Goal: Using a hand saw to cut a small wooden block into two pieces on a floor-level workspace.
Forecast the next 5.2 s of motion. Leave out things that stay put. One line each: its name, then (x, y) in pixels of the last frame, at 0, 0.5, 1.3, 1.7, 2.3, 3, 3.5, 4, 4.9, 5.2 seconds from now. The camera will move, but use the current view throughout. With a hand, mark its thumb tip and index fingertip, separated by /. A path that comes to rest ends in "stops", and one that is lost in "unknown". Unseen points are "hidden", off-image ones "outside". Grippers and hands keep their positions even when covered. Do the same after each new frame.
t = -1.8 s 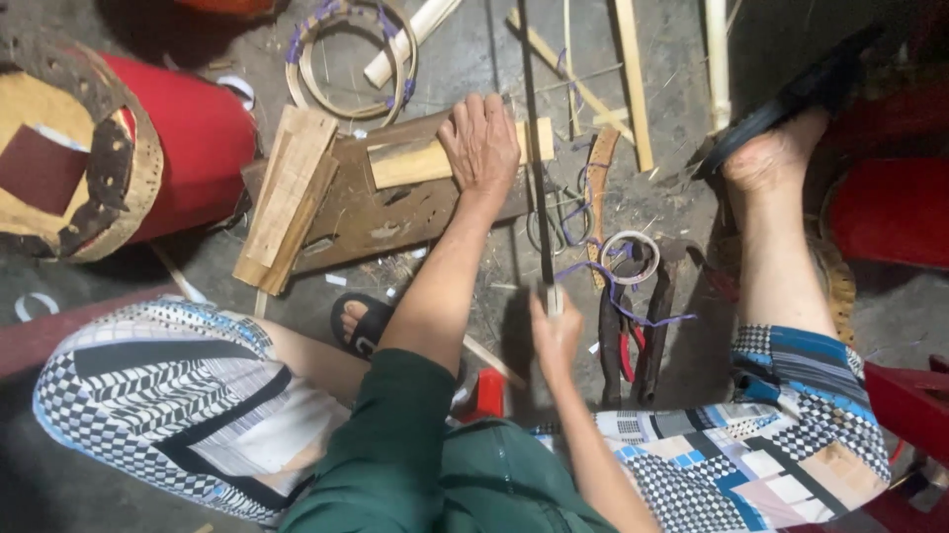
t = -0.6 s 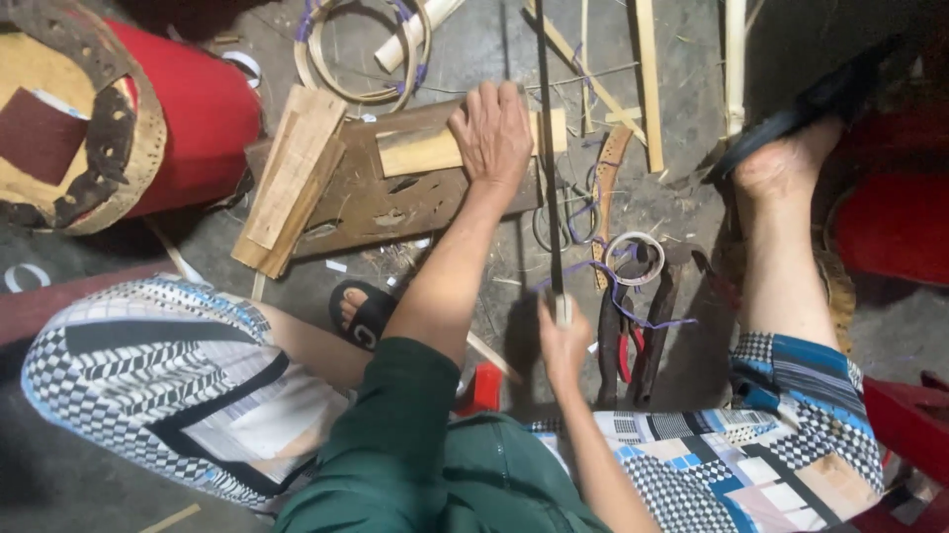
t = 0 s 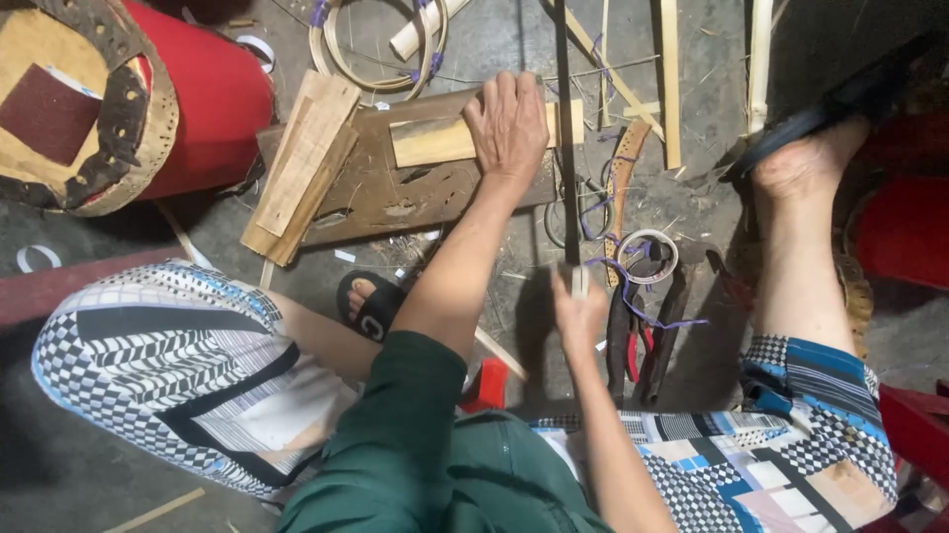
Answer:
hand saw with dark blade and pale handle: (568, 142) (562, 148) (564, 141) (564, 139) (565, 176) (566, 147) (565, 183) (567, 175) (569, 132) (569, 169)
right hand: (554, 269)/(561, 275) (549, 284)/(553, 290) (552, 276)/(556, 277) (550, 273)/(556, 267) (548, 327)/(558, 320) (552, 286)/(564, 275) (547, 327)/(559, 319) (550, 318)/(560, 317) (550, 265)/(556, 263) (551, 311)/(561, 309)

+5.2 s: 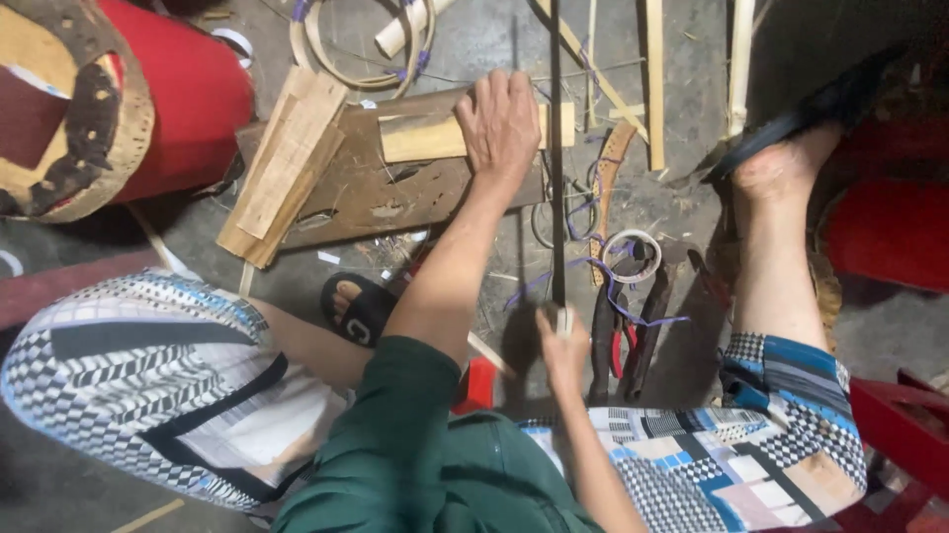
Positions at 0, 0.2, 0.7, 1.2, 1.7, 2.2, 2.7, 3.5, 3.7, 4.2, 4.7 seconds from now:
hand saw with dark blade and pale handle: (558, 170) (556, 147) (557, 179) (557, 153) (557, 138) (557, 166) (560, 185) (560, 174) (556, 143) (556, 161) (554, 187)
right hand: (540, 312)/(549, 310) (540, 288)/(545, 287) (539, 324)/(548, 318) (543, 293)/(552, 300) (542, 275)/(549, 276) (540, 312)/(564, 301) (544, 334)/(552, 328) (539, 322)/(545, 334) (535, 278)/(544, 274) (537, 308)/(550, 307) (536, 335)/(550, 333)

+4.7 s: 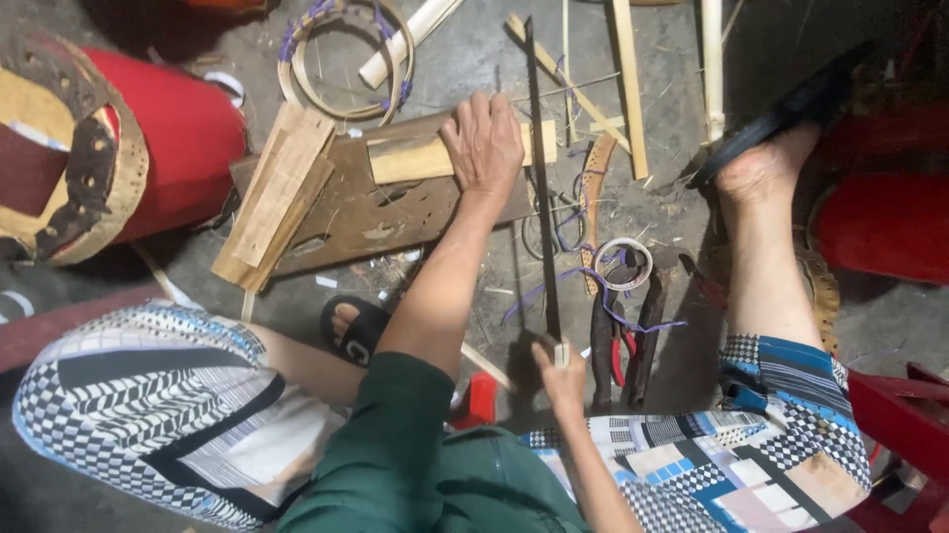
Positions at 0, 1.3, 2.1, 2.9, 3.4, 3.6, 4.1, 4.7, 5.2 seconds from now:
hand saw with dark blade and pale handle: (543, 200) (544, 171) (544, 190) (542, 182) (541, 165) (545, 202) (542, 190) (541, 163) (546, 216)
right hand: (534, 346)/(548, 344) (528, 319)/(536, 315) (528, 329)/(545, 328) (527, 328)/(537, 328) (527, 300)/(531, 294) (534, 351)/(542, 358) (530, 334)/(543, 333) (526, 311)/(539, 307) (534, 359)/(539, 346)

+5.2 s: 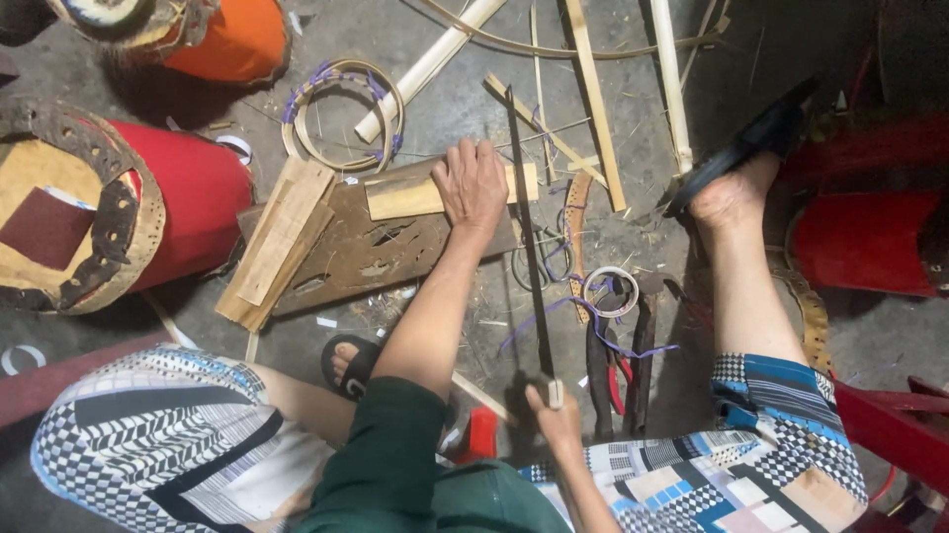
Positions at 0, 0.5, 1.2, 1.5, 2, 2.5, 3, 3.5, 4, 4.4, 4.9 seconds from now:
hand saw with dark blade and pale handle: (531, 252) (524, 216) (529, 245) (525, 229) (529, 245) (523, 194) (523, 188) (518, 183) (516, 197) (509, 193) (513, 215)
left hand: (490, 157)/(488, 155) (489, 157)/(485, 161) (489, 158)/(487, 160) (488, 158)/(485, 164) (487, 156)/(485, 162) (490, 155)/(486, 162) (491, 155)/(487, 160) (488, 159)/(477, 159) (486, 216)/(476, 178) (482, 173)/(471, 173) (479, 166)/(471, 174)
right hand: (529, 390)/(534, 378) (523, 352)/(536, 346) (527, 383)/(532, 376) (525, 369)/(542, 359) (526, 383)/(543, 375) (518, 343)/(527, 338) (519, 334)/(537, 331) (519, 320)/(526, 324) (516, 331)/(525, 328) (514, 330)/(521, 329) (524, 352)/(531, 354)

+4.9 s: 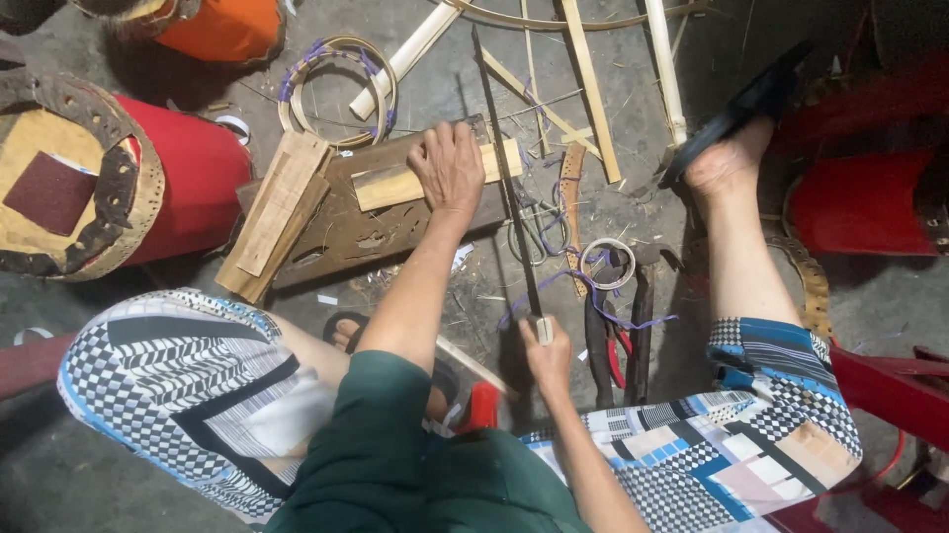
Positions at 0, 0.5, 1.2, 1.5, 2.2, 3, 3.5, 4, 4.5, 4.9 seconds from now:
hand saw with dark blade and pale handle: (509, 190) (502, 159) (510, 184) (512, 192) (508, 181) (508, 177) (514, 194) (507, 154) stops
right hand: (522, 326)/(529, 329) (518, 291)/(527, 295) (517, 318)/(529, 323) (518, 323)/(529, 330) (518, 313)/(529, 317) (512, 314)/(521, 318) (521, 328)/(527, 333) (514, 283)/(523, 292) stops

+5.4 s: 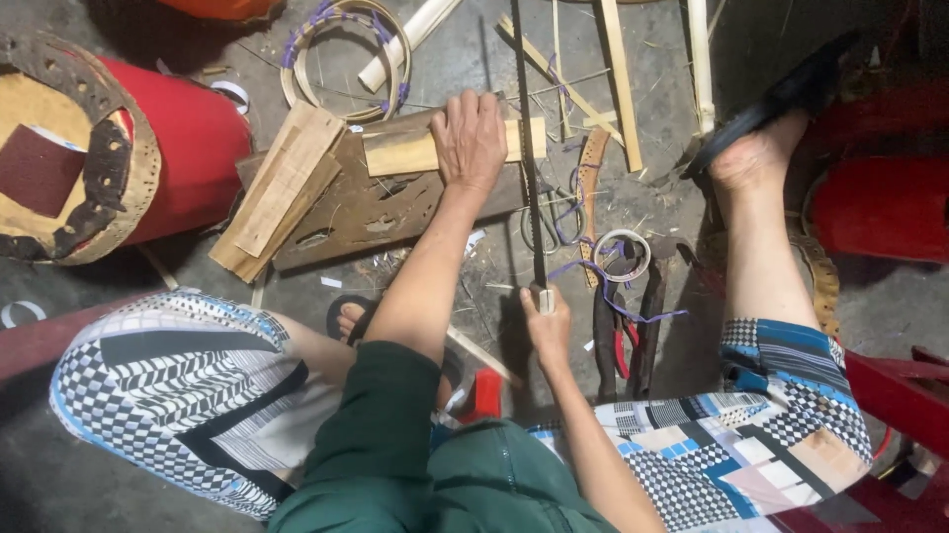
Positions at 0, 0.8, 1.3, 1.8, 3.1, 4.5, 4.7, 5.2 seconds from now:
hand saw with dark blade and pale handle: (529, 157) (529, 146) (527, 147) (533, 183) (533, 181) (525, 188) (519, 152) (523, 145)
left hand: (494, 110)/(490, 115) (493, 109)/(489, 111) (489, 113)/(488, 113) (490, 110)/(489, 110) (468, 98)/(470, 105) (475, 109)/(470, 108) (476, 113)/(475, 114) (477, 111)/(476, 115)
right hand: (523, 291)/(528, 301) (533, 281)/(542, 286) (534, 282)/(539, 292) (535, 323)/(548, 327) (536, 320)/(543, 335) (531, 327)/(539, 340) (529, 287)/(535, 295) (524, 279)/(530, 286)

